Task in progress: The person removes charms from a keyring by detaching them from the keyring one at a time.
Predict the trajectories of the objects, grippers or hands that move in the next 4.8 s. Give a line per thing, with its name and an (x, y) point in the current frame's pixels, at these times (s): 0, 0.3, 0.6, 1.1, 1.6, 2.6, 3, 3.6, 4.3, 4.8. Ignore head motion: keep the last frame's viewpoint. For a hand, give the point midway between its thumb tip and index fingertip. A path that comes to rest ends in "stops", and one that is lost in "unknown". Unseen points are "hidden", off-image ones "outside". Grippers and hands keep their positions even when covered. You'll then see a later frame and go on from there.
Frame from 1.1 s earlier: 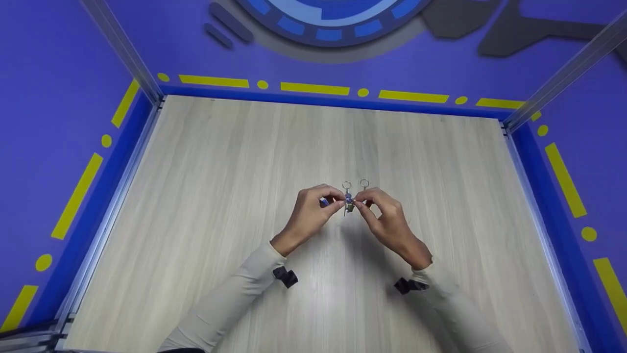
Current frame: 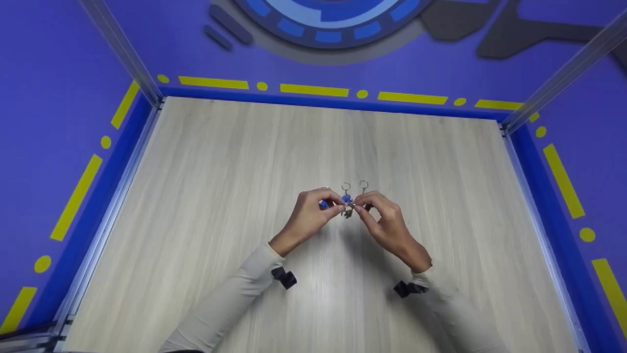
silver key on a keyring: (342, 211) (340, 213) (339, 214) (345, 212) (342, 215) (345, 215) (344, 216) (329, 211) (301, 215) (298, 207)
olive and blue bottle-shaped charm: (349, 212) (347, 216) (347, 217) (351, 215) (349, 219) (352, 216) (352, 217) (362, 216) (377, 215) (377, 214)
left hand: (348, 210) (348, 211) (349, 210) (348, 211) (348, 212) (351, 211) (350, 211) (334, 209) (305, 213) (303, 206)
right hand: (360, 211) (357, 211) (359, 212) (361, 212) (359, 213) (360, 213) (361, 213) (374, 213) (389, 211) (390, 204)

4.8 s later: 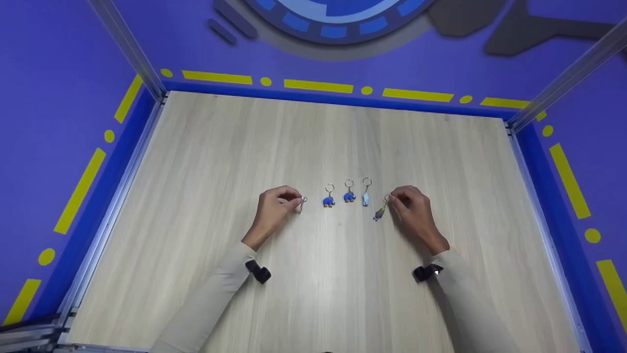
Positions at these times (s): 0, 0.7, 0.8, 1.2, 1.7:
left hand: (305, 203) (306, 196) (306, 194) (307, 190) (305, 186)

